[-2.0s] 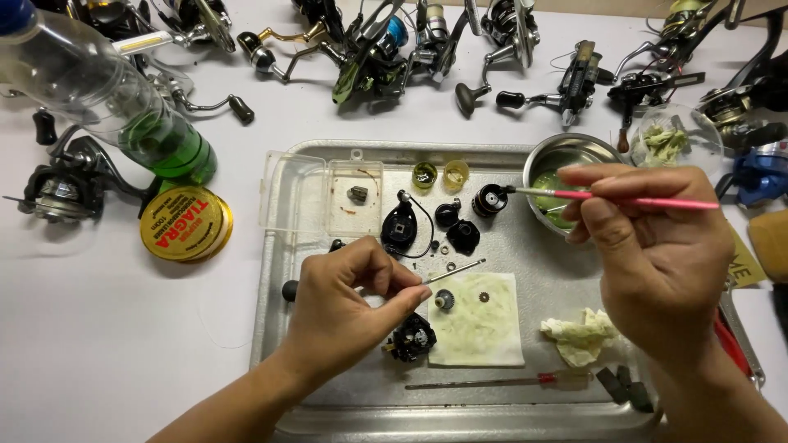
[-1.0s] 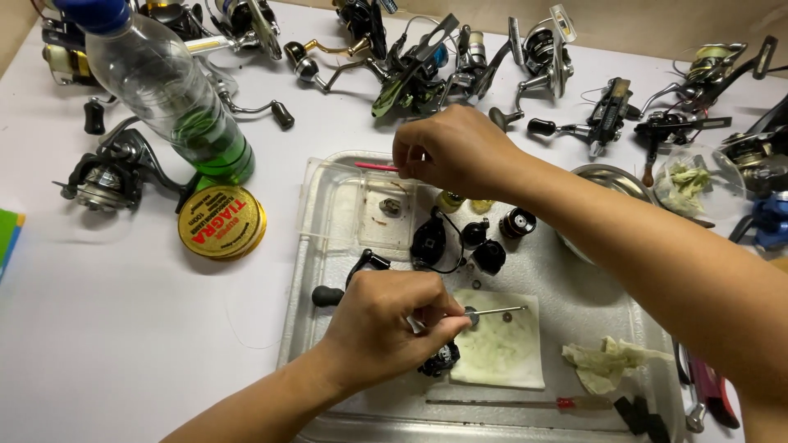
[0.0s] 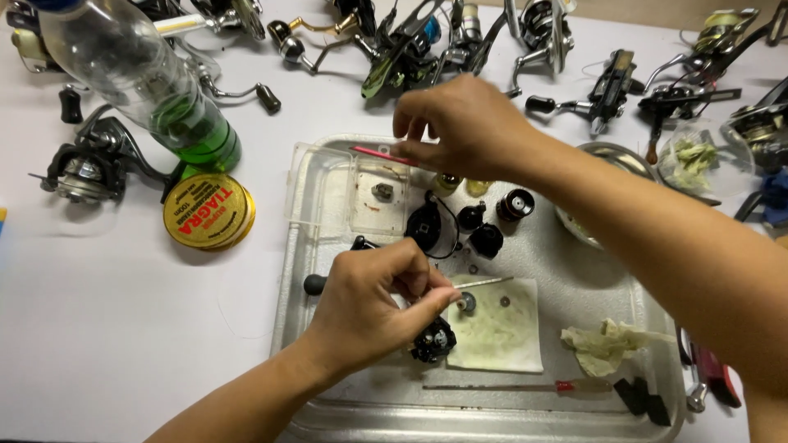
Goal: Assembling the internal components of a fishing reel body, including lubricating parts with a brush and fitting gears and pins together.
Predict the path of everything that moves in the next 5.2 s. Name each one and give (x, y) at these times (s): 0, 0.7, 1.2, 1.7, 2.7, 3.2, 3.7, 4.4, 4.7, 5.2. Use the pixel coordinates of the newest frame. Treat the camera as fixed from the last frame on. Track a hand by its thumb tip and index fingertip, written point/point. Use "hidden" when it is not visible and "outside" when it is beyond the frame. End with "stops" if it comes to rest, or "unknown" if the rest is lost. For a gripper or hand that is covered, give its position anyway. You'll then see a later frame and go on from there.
thin metal reel shaft: (480, 283) (426, 221) (347, 314) (341, 341) (417, 356) (420, 354) (424, 351) (428, 352) (431, 351) (441, 355)
black reel body: (432, 340) (432, 340) (429, 341) (452, 353) (495, 366) (504, 364) (498, 361) (491, 363) stops
left hand: (457, 293)/(418, 299) (384, 238)/(330, 233) (306, 333)/(250, 335) (301, 358)/(241, 368) (375, 335)/(323, 357) (377, 335)/(332, 356) (381, 336)/(329, 360) (384, 337)/(337, 364) (388, 340)/(342, 364) (402, 344)/(353, 372)
right hand: (396, 151)/(402, 141) (594, 260)/(571, 263) (438, 359)/(422, 319) (452, 368)/(441, 332) (489, 376)/(501, 339) (497, 367)/(511, 335) (492, 365)/(505, 336) (485, 367)/(499, 337) stops

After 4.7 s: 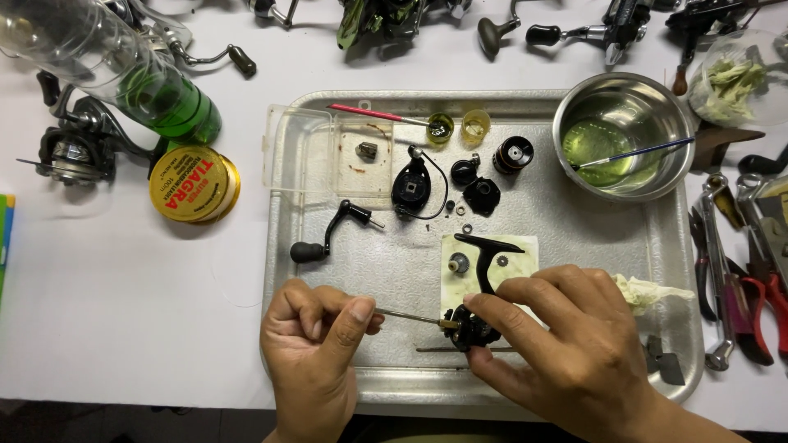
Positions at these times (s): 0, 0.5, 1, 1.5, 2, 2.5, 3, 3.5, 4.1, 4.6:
thin metal reel shaft: (410, 316) (419, 320) (437, 323) (440, 322) (442, 321) (444, 323) (442, 319) (398, 314) (319, 250) (338, 173)
black reel body: (472, 326) (475, 328) (483, 331) (485, 330) (485, 329) (483, 329) (482, 325) (437, 332) (367, 256) (377, 181)
left hand: (363, 307)/(317, 332) (378, 310)/(327, 339) (405, 311)/(359, 335) (409, 310)/(363, 334) (414, 311)/(371, 333) (417, 312)/(375, 331) (409, 317)/(372, 301) (428, 350)/(439, 306) (357, 275)/(365, 239) (372, 197)/(384, 172)
right hand: (466, 330)/(478, 300) (465, 335)/(479, 303) (467, 337)/(479, 304) (467, 337)/(480, 302) (467, 335)/(480, 301) (465, 334)/(477, 301) (467, 332)/(479, 299) (424, 331)/(442, 304) (500, 238)/(508, 229) (450, 205)/(473, 219)

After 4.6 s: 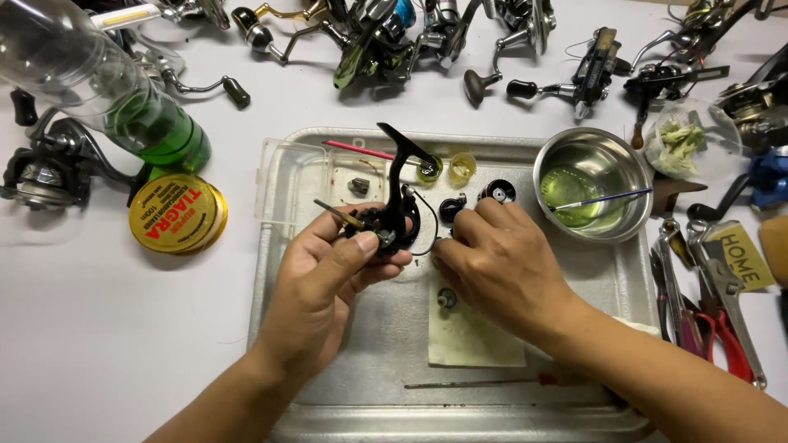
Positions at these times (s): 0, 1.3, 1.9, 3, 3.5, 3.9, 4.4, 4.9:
thin metal reel shaft: (340, 214) (357, 229) (357, 230) (426, 244) (436, 256) (435, 255) (439, 262) (453, 278)
black reel body: (387, 229) (397, 245) (395, 241) (453, 258) (460, 268) (464, 270) (463, 272) (471, 286)
tiny screw: (416, 263) hidden hidden hidden hidden (520, 292) (488, 297) (483, 305)
left hand: (374, 239)/(383, 214) (390, 256)/(400, 226) (394, 256)/(397, 224) (459, 272)/(455, 242) (467, 289)/(460, 255) (467, 292)/(461, 254) (467, 295)/(458, 262) (480, 317)/(468, 275)
right hand: (440, 244)/(462, 258) (460, 239)/(456, 253) (482, 277)/(487, 280) (523, 294)/(516, 298) (527, 287)/(522, 294) (526, 307)/(547, 293) (494, 303)/(519, 293) (490, 312)/(523, 307)

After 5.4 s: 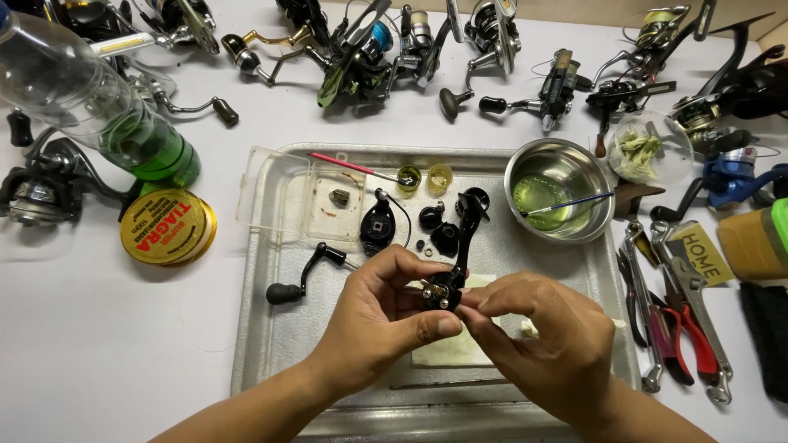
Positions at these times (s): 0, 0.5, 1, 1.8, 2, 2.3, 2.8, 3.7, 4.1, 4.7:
thin metal reel shaft: (432, 288) (431, 282) (410, 254) (404, 246) (402, 242) (408, 245) (420, 251) (422, 252) (416, 248) (418, 246)
black reel body: (443, 290) (444, 287) (436, 273) (419, 260) (418, 260) (423, 265) (427, 268) (428, 269) (432, 275) (439, 282)
long red-handled screwdriver: (478, 383) (478, 383) (478, 383) (487, 378) (580, 350) (586, 317) (581, 318) (581, 321) (576, 319) (578, 308)
left hand: (455, 325)/(441, 279) (450, 316)/(442, 276) (430, 283)/(427, 263) (420, 269)/(408, 256) (423, 270)/(407, 256) (426, 276)/(410, 257) (434, 289)/(414, 264) (437, 291)/(415, 266) (431, 278)/(415, 267) (425, 267)/(430, 271)
right hand: (460, 313)/(488, 311) (456, 316)/(484, 322) (536, 306)/(533, 304) (566, 388)/(551, 370) (668, 371)/(660, 344) (671, 343)/(688, 317) (658, 344)/(676, 317) (653, 346)/(672, 319) (660, 349)/(680, 321) (637, 319)/(644, 309)

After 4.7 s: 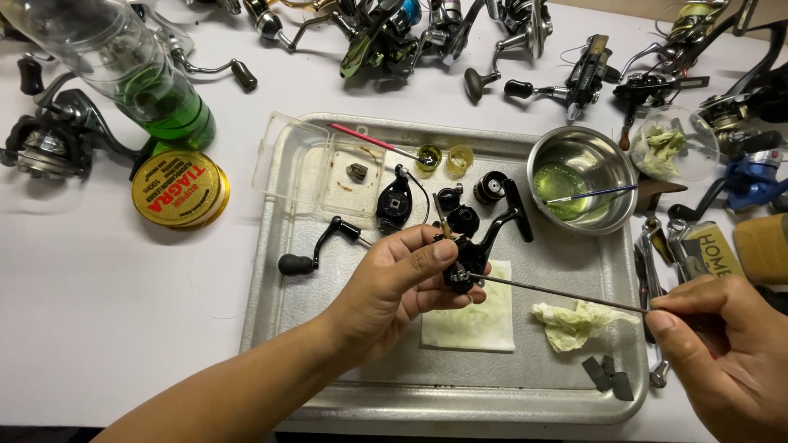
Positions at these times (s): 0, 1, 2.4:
right hand: (657, 315)/(664, 306) (656, 318)/(666, 304) (682, 338)/(701, 312)

